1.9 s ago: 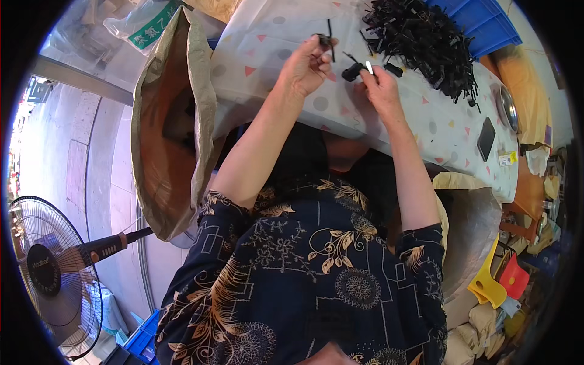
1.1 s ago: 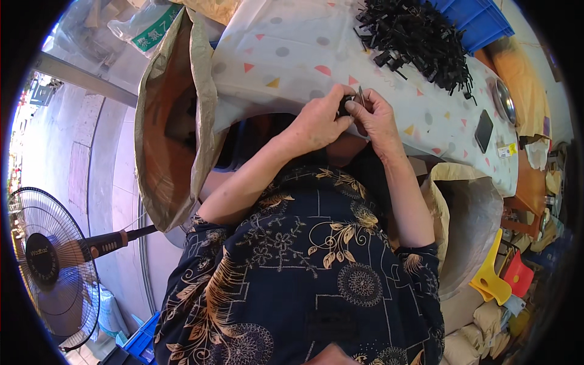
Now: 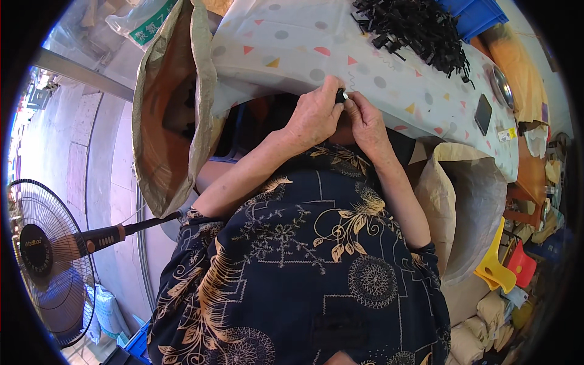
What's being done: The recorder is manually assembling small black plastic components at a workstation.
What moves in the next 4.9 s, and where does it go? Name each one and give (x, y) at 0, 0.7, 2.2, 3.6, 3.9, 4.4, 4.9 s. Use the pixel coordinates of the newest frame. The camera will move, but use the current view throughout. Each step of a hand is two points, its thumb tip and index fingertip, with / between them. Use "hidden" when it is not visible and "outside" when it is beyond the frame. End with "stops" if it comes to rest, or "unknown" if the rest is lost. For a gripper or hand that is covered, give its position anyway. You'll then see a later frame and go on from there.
small metal trimming blade: (346, 96) (354, 101) (335, 108) (398, 58) (431, 63) (381, 99) (366, 108)
black plastic component: (339, 96) (314, 94) (331, 105) hidden hidden hidden hidden
black plastic component: hidden hidden hidden hidden (421, 61) (355, 83) (348, 93)
left hand: (340, 106)/(338, 88) (307, 88)/(317, 76) (329, 114)/(332, 94) (163, 82)/(159, 67) (254, 61)/(250, 61) (353, 79)/(359, 73) (357, 102)/(355, 86)
right hand: (346, 100)/(345, 99) (349, 105)/(343, 96) (340, 110)/(327, 102) (395, 62)/(402, 59) (425, 64)/(423, 70) (373, 101)/(367, 107) (367, 113)/(357, 107)

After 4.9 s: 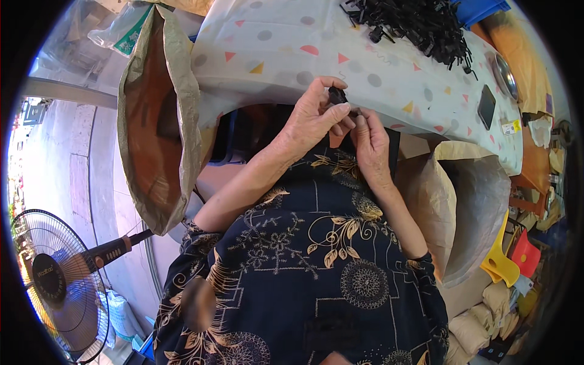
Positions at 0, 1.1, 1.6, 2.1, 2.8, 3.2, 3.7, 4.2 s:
small metal trimming blade: (359, 111) (340, 121) (341, 112) (349, 115) (360, 119) (346, 115) (343, 114) (326, 114)
black plastic component: (338, 97) (332, 119) (329, 110) (338, 114) (346, 131) (338, 111) (339, 110) (319, 116)
left hand: (348, 107)/(345, 88) (334, 129)/(334, 110) (335, 116)/(336, 100) (339, 111)/(347, 97) (346, 135)/(355, 120) (336, 122)/(339, 101) (336, 119)/(342, 99) (317, 119)/(324, 101)
right hand: (360, 116)/(349, 110) (343, 124)/(339, 124) (344, 117)/(339, 113) (365, 122)/(359, 117) (352, 126)/(346, 122) (352, 119)/(338, 110) (346, 116)/(337, 107) (330, 116)/(317, 106)

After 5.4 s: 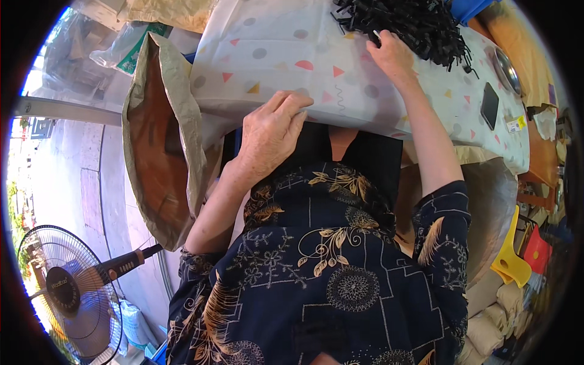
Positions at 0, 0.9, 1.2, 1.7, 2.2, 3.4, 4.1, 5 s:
small metal trimming blade: (377, 35) hidden hidden (332, 126) (334, 127) (339, 125) (329, 138) (375, 52)
black plastic component: (373, 38) (335, 109) (324, 115) (324, 125) (329, 129) (319, 139) (323, 137) hidden
left hand: (302, 113)/(307, 102) (326, 93)/(345, 98) (328, 120)/(335, 107) (327, 132)/(328, 113) (328, 136)/(333, 118) (324, 147)/(329, 124) (325, 146)/(322, 128) (164, 137)/(158, 124)
right hand: (366, 42)/(382, 40) (360, 104)/(351, 93) (348, 119)/(343, 102) (336, 129)/(331, 113) (337, 130)/(328, 117) (330, 135)/(332, 139) (333, 141)/(328, 143) (370, 64)/(373, 51)

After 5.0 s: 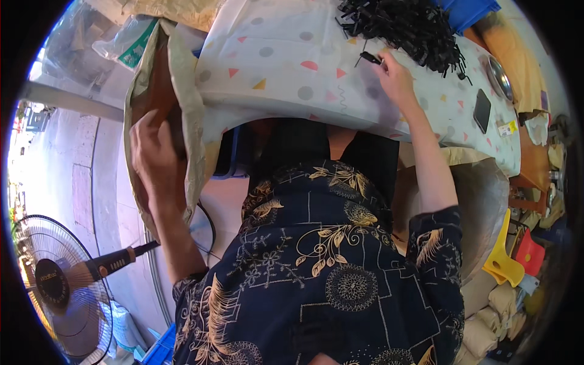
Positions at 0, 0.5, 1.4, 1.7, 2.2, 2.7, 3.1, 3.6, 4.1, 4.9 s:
small metal trimming blade: (380, 57) (366, 81) (329, 141) (328, 139) (334, 135) (340, 132) (335, 132) (335, 132) (339, 114) (391, 74)
black plastic component: (370, 57) (311, 145) (322, 140) (323, 139) (311, 127) (323, 152) (324, 134) (331, 132) hidden hidden
left hand: (169, 122)/(164, 109) (295, 131)/(320, 123) (325, 150)/(323, 131) (325, 148)/(322, 129) (311, 129)/(316, 113) (325, 152)/(336, 134) (322, 145)/(326, 123) (331, 141)/(335, 120) (277, 127)/(284, 110) (249, 97)/(248, 77)
right hand: (374, 68)/(377, 56) (329, 143)/(314, 127) (334, 145)/(329, 143) (332, 143)/(329, 139) (338, 135)/(332, 133) (332, 146)/(328, 142) (338, 137)/(326, 129) (338, 136)/(329, 120) (337, 122)/(330, 112) (386, 78)/(391, 71)

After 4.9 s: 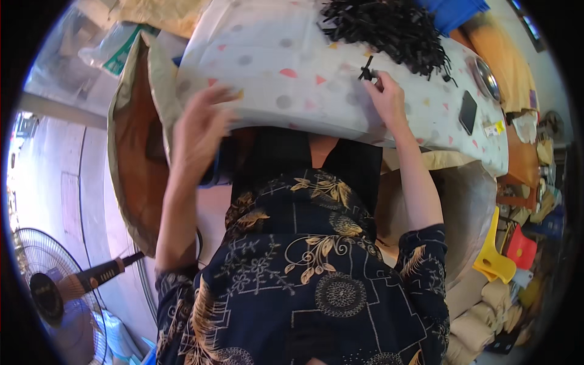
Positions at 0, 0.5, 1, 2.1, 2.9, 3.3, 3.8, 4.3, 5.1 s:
small metal trimming blade: (374, 79) (348, 104) (309, 142) (321, 135) (327, 136) (321, 140) (325, 140) hidden hidden
black plastic component: (367, 72) (308, 139) (301, 138) (291, 123) (311, 151) (315, 137) (322, 139) hidden hidden
left hand: (227, 110)/(225, 89) (302, 127)/(317, 126) (310, 149)/(306, 134) (296, 132)/(300, 118) (313, 160)/(324, 141) (313, 149)/(318, 128) (319, 147)/(327, 127) (152, 113)/(147, 94) (310, 100)/(318, 94)
right hand: (368, 83)/(374, 76) (325, 133)/(310, 122) (317, 146)/(313, 146) (321, 142)/(314, 140) (317, 147)/(312, 143) (325, 143)/(313, 133) (328, 143)/(320, 125) (405, 82)/(414, 79) (361, 98)/(360, 101)

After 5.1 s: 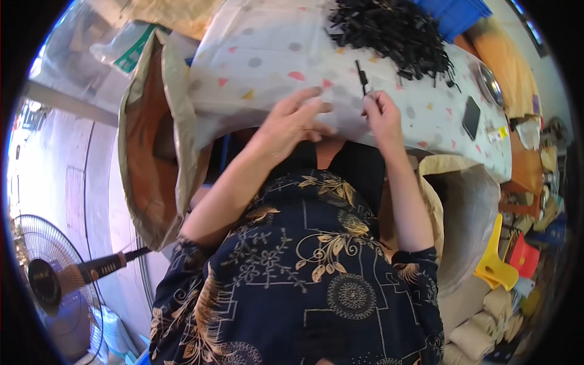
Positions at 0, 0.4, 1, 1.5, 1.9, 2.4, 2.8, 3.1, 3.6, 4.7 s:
small metal trimming blade: hidden hidden (329, 134) (325, 132) (326, 130) (336, 130) (330, 138) (323, 143) (316, 136) hidden
black plastic component: (362, 78) (313, 112) (325, 129) (321, 133) (310, 121) (321, 144) (319, 143) (316, 141) (308, 138) hidden
left hand: (317, 100)/(324, 95) (303, 110)/(310, 107) (324, 140)/(327, 122) (320, 140)/(328, 123) (311, 130)/(310, 109) (316, 146)/(325, 129) (321, 156)/(325, 134) (319, 151)/(320, 136) (312, 146)/(308, 129) (285, 123)/(306, 116)
right hand: (366, 100)/(364, 103) (319, 134)/(321, 131) (332, 136)/(326, 123) (326, 137)/(322, 126) (323, 137)/(319, 130) (330, 140)/(329, 138) (326, 144)/(327, 152) (325, 147)/(321, 152) (322, 138)/(319, 144) (321, 130)/(307, 115)

